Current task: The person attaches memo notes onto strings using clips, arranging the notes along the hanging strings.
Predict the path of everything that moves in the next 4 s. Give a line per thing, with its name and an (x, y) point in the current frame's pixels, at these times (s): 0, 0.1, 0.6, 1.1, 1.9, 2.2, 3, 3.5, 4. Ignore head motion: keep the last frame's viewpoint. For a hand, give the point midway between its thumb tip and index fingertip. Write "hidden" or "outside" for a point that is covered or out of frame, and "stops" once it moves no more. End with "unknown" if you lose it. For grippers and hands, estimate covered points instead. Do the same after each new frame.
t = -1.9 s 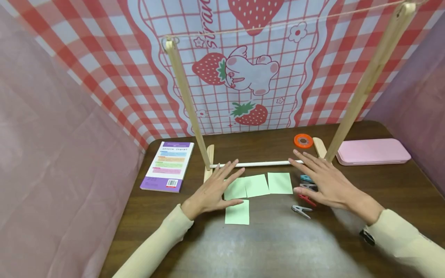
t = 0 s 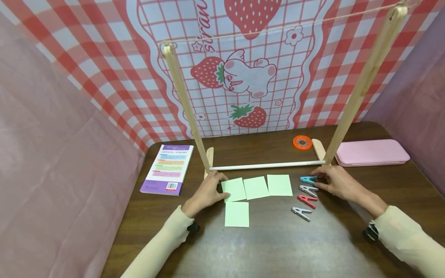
green memo note: (234, 190) (234, 190) (233, 189) (231, 185) (230, 161) (230, 151) (222, 108) (213, 80) (210, 64)
blue clothespin: (309, 180) (309, 180) (309, 179) (309, 175) (292, 156) (283, 143) (248, 82) (229, 48) (213, 27)
left hand: (229, 188) (229, 187) (225, 184) (221, 179) (217, 164) (216, 156) (207, 118) (200, 95) (199, 83)
right hand: (311, 181) (312, 180) (313, 181) (309, 176) (291, 156) (280, 143) (250, 82) (229, 38) (211, 10)

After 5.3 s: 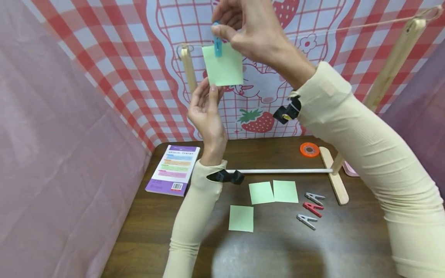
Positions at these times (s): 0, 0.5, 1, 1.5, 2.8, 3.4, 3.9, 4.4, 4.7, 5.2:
left hand: (212, 82) (211, 81) (211, 84) (212, 90) (240, 152) (241, 189) (240, 208) (240, 210) stops
right hand: (214, 24) (210, 29) (216, 28) (236, 25) (300, 125) (310, 168) (316, 185) (317, 195) (317, 198) (319, 199)

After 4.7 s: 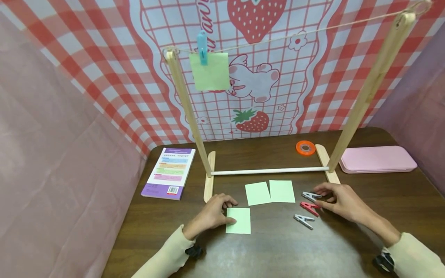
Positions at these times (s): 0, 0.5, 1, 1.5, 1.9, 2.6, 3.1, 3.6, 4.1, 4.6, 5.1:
green memo note: (238, 221) (238, 220) (236, 219) (239, 214) (242, 207) (246, 180) (247, 164) (247, 145) (249, 127) (245, 106) (246, 86)
grey clothespin: (311, 196) (311, 196) (312, 196) (312, 194) (314, 189) (304, 174) (291, 156) (279, 132) (271, 106) (265, 76) (257, 51)
left hand: (236, 213) (235, 213) (231, 209) (231, 205) (232, 201) (233, 182) (234, 168) (234, 152) (235, 137) (232, 119) (231, 102)
right hand: (313, 197) (315, 198) (316, 200) (316, 197) (313, 189) (303, 174) (289, 155) (280, 132) (274, 101) (266, 65) (260, 33)

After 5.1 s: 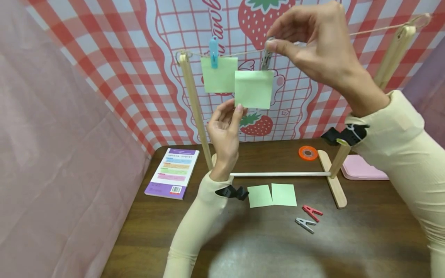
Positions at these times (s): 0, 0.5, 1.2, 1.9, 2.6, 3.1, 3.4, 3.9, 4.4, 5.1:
green memo note: (254, 90) (256, 77) (255, 71) stops
grey clothespin: (266, 56) (258, 36) (254, 43) (254, 52) stops
left hand: (238, 104) (242, 94) (242, 89) (242, 89) (239, 91) (236, 94) (231, 100) (229, 123) (234, 146) (245, 175)
right hand: (269, 40) (258, 15) (253, 26) (251, 41) (251, 40) (263, 30) (281, 26) (305, 66) (315, 122) (318, 174)

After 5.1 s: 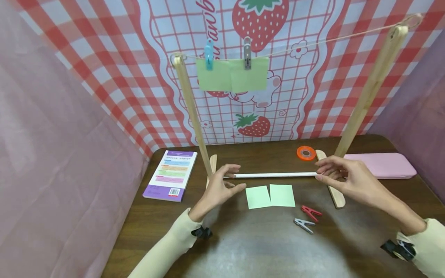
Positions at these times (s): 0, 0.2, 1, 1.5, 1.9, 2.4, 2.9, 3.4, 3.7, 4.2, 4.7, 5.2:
green memo note: (258, 197) (258, 197) (258, 197) (259, 196) (258, 197) (257, 196) (256, 196) (255, 196) (255, 196) (253, 192) (256, 189) (260, 180)
red clothespin: (311, 212) (311, 212) (311, 212) (311, 211) (312, 212) (312, 211) (314, 209) (315, 205) (314, 204) (311, 200) (308, 186) (305, 165)
left hand: (243, 176) (244, 181) (253, 193) (256, 194) (255, 195) (255, 196) (253, 194) (247, 189) (246, 190) (243, 188) (245, 186) (248, 179)
right hand: (315, 174) (314, 183) (312, 209) (310, 214) (314, 216) (315, 216) (316, 210) (316, 204) (314, 205) (311, 200) (308, 186) (306, 166)

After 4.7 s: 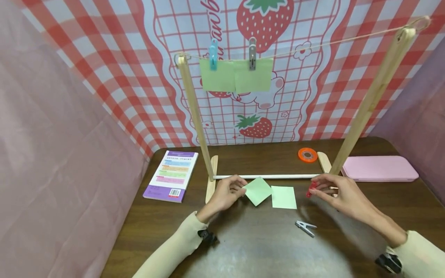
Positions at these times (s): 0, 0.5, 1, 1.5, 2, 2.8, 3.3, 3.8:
green memo note: (258, 191) (263, 182) (267, 164) (274, 140) (280, 112) (283, 80) (289, 76) (288, 73)
red clothespin: (311, 188) (310, 167) (312, 135) (308, 103) (306, 75) (303, 44) (298, 34) (293, 46)
left hand: (246, 188) (250, 181) (252, 167) (257, 147) (261, 121) (264, 97) (271, 93) (270, 91)
right hand: (311, 188) (308, 168) (313, 136) (310, 104) (311, 72) (307, 31) (300, 13) (293, 32)

